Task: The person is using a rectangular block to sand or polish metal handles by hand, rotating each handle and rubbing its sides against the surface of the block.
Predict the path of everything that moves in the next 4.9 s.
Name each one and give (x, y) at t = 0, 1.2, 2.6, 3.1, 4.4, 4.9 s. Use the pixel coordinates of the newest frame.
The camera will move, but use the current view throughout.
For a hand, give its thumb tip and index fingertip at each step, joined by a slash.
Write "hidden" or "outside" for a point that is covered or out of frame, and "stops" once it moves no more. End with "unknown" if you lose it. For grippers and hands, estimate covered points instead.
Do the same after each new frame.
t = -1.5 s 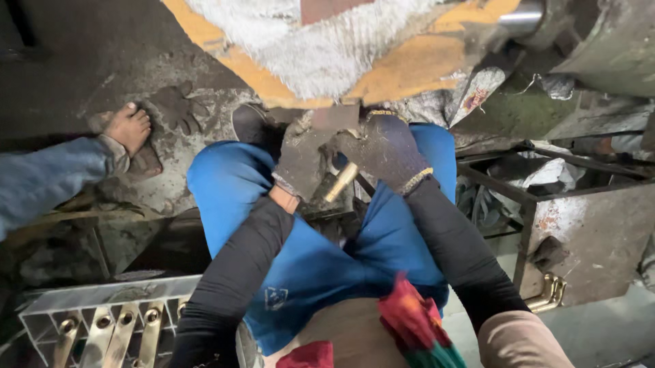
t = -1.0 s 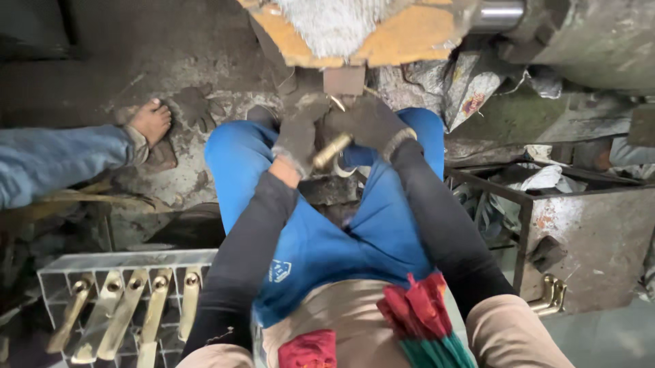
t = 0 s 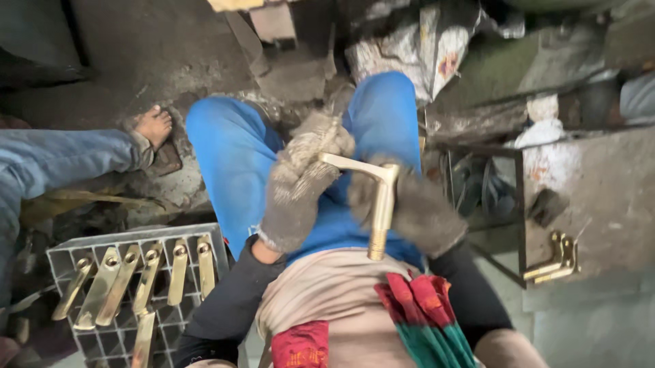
brass L-shaped lever handle: (383, 184) (316, 102) (362, 214) (364, 195) (255, 78) (274, 79)
left hand: (333, 168)/(341, 145) (314, 110)/(316, 101) (325, 167)/(346, 135) (306, 147)/(318, 109) (233, 46)/(240, 49) (251, 48)/(263, 48)
right hand: (395, 176)/(365, 165) (305, 98)/(297, 92) (357, 241)/(335, 199) (370, 203)/(355, 191) (273, 62)/(265, 73) (294, 84)/(286, 81)

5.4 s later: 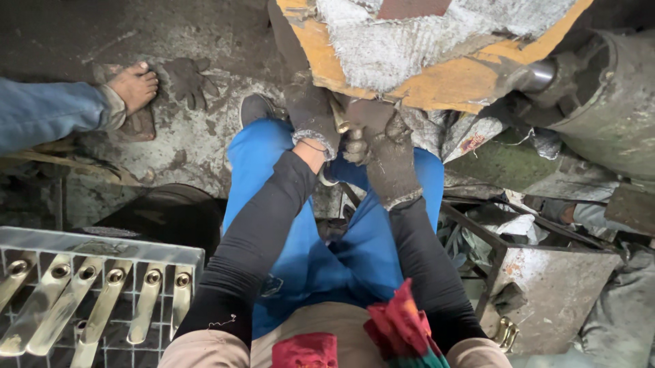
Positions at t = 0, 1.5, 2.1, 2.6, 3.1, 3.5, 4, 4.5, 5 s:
brass L-shaped lever handle: (340, 119) (421, 331) (366, 268) (343, 189) (323, 134) (375, 224) (387, 324) (380, 222) (327, 160)
dark rectangular block: (509, 297) (509, 297) (537, 284) (533, 303) (533, 303) (533, 303) (533, 303) (562, 313) (561, 306)
left hand: (338, 126)/(336, 120) (413, 306)/(417, 259) (358, 228)/(366, 217) (313, 139)/(318, 135) (300, 86)/(303, 84) (345, 178)/(354, 171) (388, 278)/(396, 251) (358, 201)/(361, 186) (313, 146)/(314, 144)
right hand: (370, 151)/(365, 125) (445, 308)/(458, 284) (526, 273)/(520, 271) (374, 185)/(368, 167) (353, 137)/(343, 144) (400, 226)/(402, 203) (442, 296)/(443, 267) (535, 285)/(533, 295) (342, 153)/(347, 142)

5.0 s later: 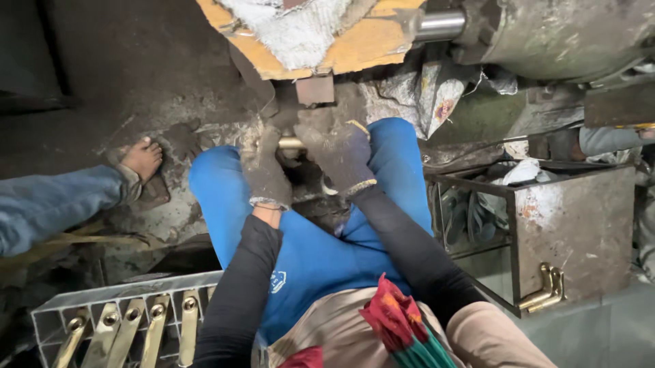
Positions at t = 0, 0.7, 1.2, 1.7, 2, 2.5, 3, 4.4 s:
brass L-shaped lever handle: (290, 143) (364, 200) (371, 203) (329, 144) (331, 142) (321, 146) (316, 142) (461, 282)
dark rectangular block: (582, 234) (584, 228) (549, 241) stops
left hand: (273, 133)/(276, 133) (319, 198)/(318, 172) (327, 218)/(331, 201) (297, 152)/(295, 141) (304, 145)/(300, 139) (293, 152)/(289, 137) (295, 137)/(292, 136) (407, 283)/(404, 245)
right hand: (301, 134)/(301, 122) (536, 204)/(556, 211) (394, 158)/(360, 148) (309, 148)/(313, 125) (325, 139)/(328, 131) (305, 155)/(301, 138) (306, 147)/(300, 126) (512, 239)/(476, 212)

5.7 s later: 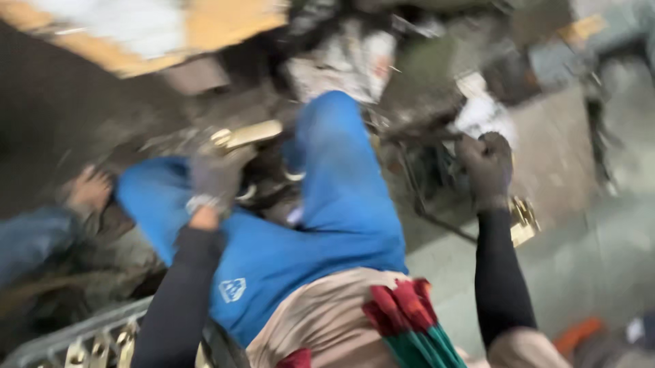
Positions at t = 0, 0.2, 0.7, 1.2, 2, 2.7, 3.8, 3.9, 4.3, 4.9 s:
brass L-shaped lever handle: (244, 135) (237, 107) (249, 101) (258, 164) (230, 134) (243, 96) (228, 105) (231, 111) (242, 144) (269, 219)
dark rectangular block: (492, 145) (319, 127) (287, 68) (534, 171) (498, 187) stops
left hand: (254, 151)/(242, 143) (242, 126)/(232, 116) (251, 114)/(251, 109) (271, 179)/(263, 175) (233, 141)/(234, 127) (253, 113)/(253, 110) (250, 119)/(251, 116) (247, 117)/(246, 110) (234, 103)/(229, 103) (247, 206)/(243, 175)
right hand: (466, 145)/(478, 147) (304, 149)/(311, 126) (250, 98)/(276, 82) (487, 154)/(505, 155) (230, 146)/(226, 143) (245, 122)/(231, 114) (226, 113)/(234, 120) (227, 117)/(231, 122) (230, 110)/(233, 115) (268, 260)/(262, 225)

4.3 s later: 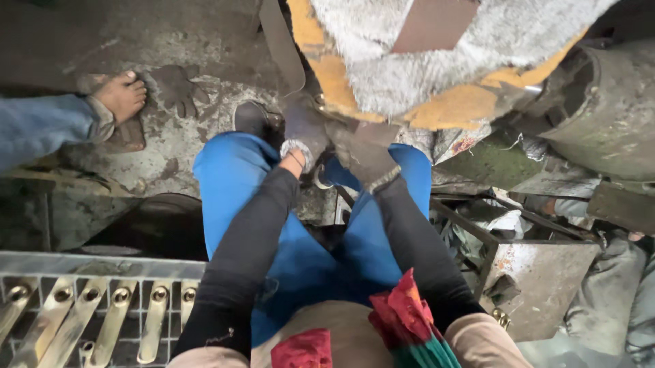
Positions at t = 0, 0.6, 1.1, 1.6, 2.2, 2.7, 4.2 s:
brass L-shaped lever handle: (345, 184) (374, 291) (375, 256) (346, 123) (357, 169) (369, 221) (341, 107)
left hand: (325, 117)/(318, 113) (360, 270)/(377, 248) (364, 239)/(374, 215) (342, 132)/(338, 124) (343, 128)/(339, 125) (353, 205)/(359, 188) (336, 121)/(336, 113)
right hand: (335, 136)/(332, 139) (354, 323)/(359, 288) (362, 293)/(368, 273) (357, 154)/(351, 140) (355, 149)/(363, 162) (358, 249)/(361, 239) (350, 134)/(346, 139)

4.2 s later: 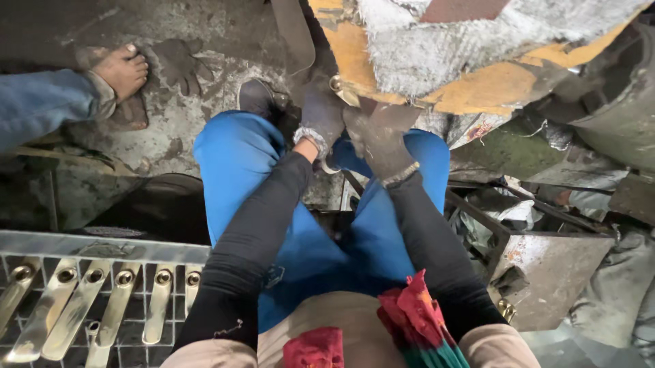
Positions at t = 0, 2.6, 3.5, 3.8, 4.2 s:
brass L-shaped lever handle: (345, 91) (369, 189) (431, 244) (396, 150) (378, 127)
dark rectangular block: (511, 282) (568, 257) (541, 292) stops
left hand: (339, 106)/(339, 97) (398, 210)/(407, 205) (417, 258)/(424, 247) (373, 150)/(385, 164) (354, 115)/(371, 136)
right hand: (354, 122)/(350, 128) (524, 246)/(531, 235) (432, 241)/(451, 225) (391, 147)/(397, 134) (372, 117)/(375, 108)

